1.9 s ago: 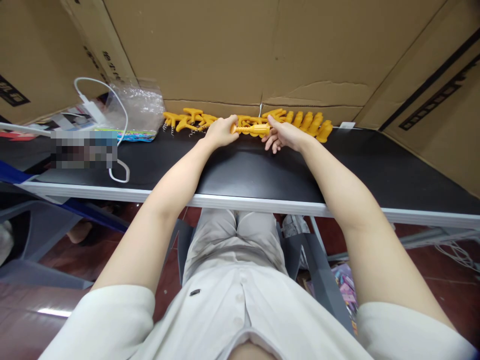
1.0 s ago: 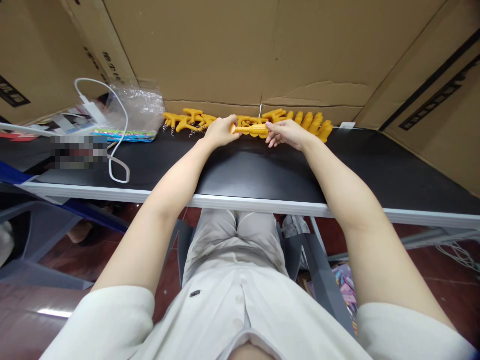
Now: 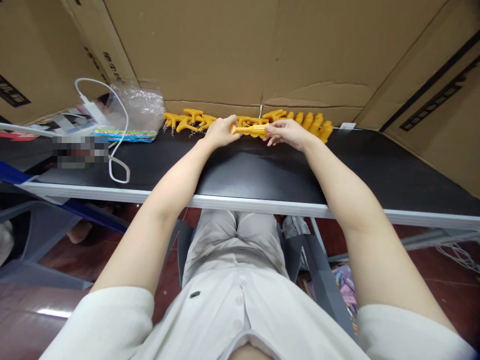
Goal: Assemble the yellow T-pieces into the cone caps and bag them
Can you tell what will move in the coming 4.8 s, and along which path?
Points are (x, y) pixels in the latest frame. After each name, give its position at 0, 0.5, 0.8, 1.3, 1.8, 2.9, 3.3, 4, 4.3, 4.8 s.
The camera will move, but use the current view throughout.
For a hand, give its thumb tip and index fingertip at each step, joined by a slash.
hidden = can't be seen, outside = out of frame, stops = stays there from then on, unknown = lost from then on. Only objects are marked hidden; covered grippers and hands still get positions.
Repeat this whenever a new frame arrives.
yellow T-piece corkscrew: (239, 130) (240, 130) (239, 130) (239, 130) (240, 130) (240, 129) (240, 129) (241, 127) (266, 101) (271, 99)
yellow cone cap: (258, 129) (261, 130) (259, 128) (259, 130) (261, 128) (261, 129) (262, 129) (263, 126) (289, 107) (281, 118)
left hand: (238, 135)/(238, 128) (240, 136)/(239, 128) (238, 136)/(238, 128) (239, 136)/(238, 128) (239, 137)/(239, 129) (239, 137)/(239, 126) (239, 137)/(239, 126) (242, 136)/(243, 121) (240, 134)/(247, 108) (239, 136)/(247, 122)
right hand: (255, 125)/(263, 131) (260, 111)/(260, 132) (258, 129)/(264, 124) (256, 132)/(266, 130) (256, 134)/(264, 125) (258, 115)/(262, 130) (260, 113)/(262, 131) (262, 108)/(264, 126) (294, 97)/(288, 106) (274, 122)/(272, 109)

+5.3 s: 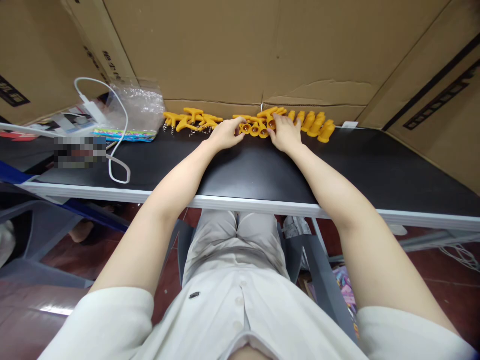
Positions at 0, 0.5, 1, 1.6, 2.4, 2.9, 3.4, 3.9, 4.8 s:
yellow T-piece corkscrew: hidden (213, 124) (223, 127) (224, 131) (228, 104) (235, 108) (240, 119) (242, 129) (240, 129)
yellow cone cap: (326, 131) (322, 136) (304, 136) (284, 137) (267, 138) (263, 135) (263, 134) (262, 132) (260, 130)
left hand: (241, 137)/(247, 126) (241, 135)/(244, 137) (220, 124)/(225, 117) (219, 135)/(221, 131) (233, 108)/(231, 112) (245, 113)/(238, 116) (250, 118)/(244, 116) (238, 140)/(246, 126) (237, 139)/(239, 129)
right hand: (268, 128)/(270, 115) (323, 125)/(329, 115) unknown

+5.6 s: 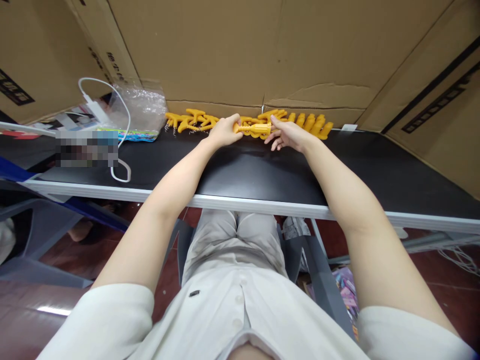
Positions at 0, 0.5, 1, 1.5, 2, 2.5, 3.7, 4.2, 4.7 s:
yellow T-piece corkscrew: (241, 128) (240, 128) (240, 128) (241, 129) (241, 129) (250, 118) (276, 113) stops
yellow cone cap: (262, 128) (260, 128) (261, 128) (262, 129) (263, 128) (276, 116) (293, 126) stops
left hand: (238, 135)/(240, 128) (238, 134)/(239, 127) (238, 135)/(240, 127) (239, 135)/(241, 128) (239, 136)/(241, 128) (241, 135)/(247, 109) (239, 136)/(246, 124) (241, 135)/(244, 137) (241, 135)/(244, 138)
right hand: (260, 115)/(264, 131) (259, 118)/(267, 129) (261, 117)/(264, 128) (261, 112)/(265, 128) (262, 113)/(265, 128) (279, 103)/(274, 114) (304, 115)/(302, 108) (290, 109)/(291, 107) (294, 119)/(293, 119)

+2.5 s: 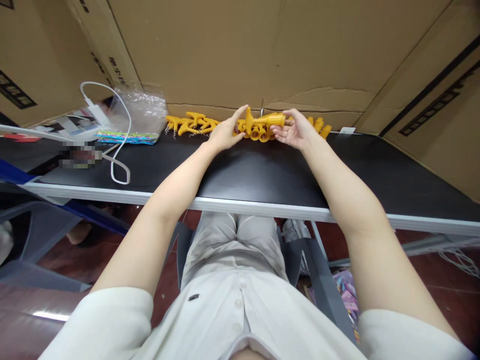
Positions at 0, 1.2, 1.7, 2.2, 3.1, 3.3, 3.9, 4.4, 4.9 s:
yellow T-piece corkscrew: (250, 121) (275, 116) stops
yellow cone cap: (275, 119) (292, 129) (292, 129) (292, 129) (292, 129) (292, 129) hidden hidden hidden
yellow cone cap: hidden hidden hidden (303, 124) (308, 112) (310, 125) (286, 138) (280, 140) (276, 140)
left hand: (240, 137)/(246, 113) (239, 139)/(246, 127) (240, 138)/(244, 140) (240, 138)/(243, 141) (240, 139)/(243, 142) (240, 139)/(243, 141) (228, 132)/(231, 130) (210, 142)/(212, 130) (214, 118)/(209, 114)
right hand: (278, 107)/(273, 117) (303, 118)/(300, 112) (289, 113)/(290, 110) (293, 122)/(292, 122) (314, 108)/(313, 108) (317, 121)/(316, 119) (283, 136)/(285, 132) (276, 143)/(277, 133) (272, 147)/(274, 141)

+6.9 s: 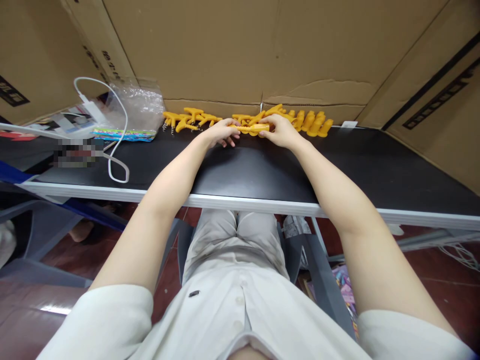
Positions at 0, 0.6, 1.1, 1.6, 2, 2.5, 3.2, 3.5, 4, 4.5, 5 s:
left hand: (241, 136)/(239, 126) (234, 139)/(235, 126) (232, 142)/(236, 129) (232, 140)/(235, 127) (234, 140)/(238, 126) (232, 138)/(236, 125) (233, 136)/(238, 123) (234, 137)/(238, 124) (232, 136)/(237, 123) (235, 137)/(238, 124) (237, 134)/(238, 123)
right hand: (255, 134)/(255, 124) (253, 132)/(258, 118) (250, 120)/(259, 132) (250, 121)/(258, 128) (257, 109)/(260, 132) (254, 119)/(262, 127) (254, 120)/(261, 126) (261, 107)/(259, 132) (253, 124)/(264, 126) (259, 109)/(261, 128) (257, 110)/(261, 127)

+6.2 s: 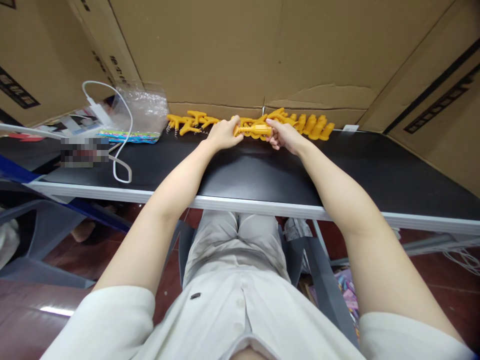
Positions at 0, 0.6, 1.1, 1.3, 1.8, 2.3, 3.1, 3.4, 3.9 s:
right hand: (258, 115)/(266, 132) (257, 126)/(262, 130) (254, 118)/(259, 131) (256, 116)/(256, 128) (258, 115)/(259, 128) (260, 113)/(258, 131) (259, 113)/(258, 133) (261, 108)/(258, 133) (260, 118)/(261, 131)

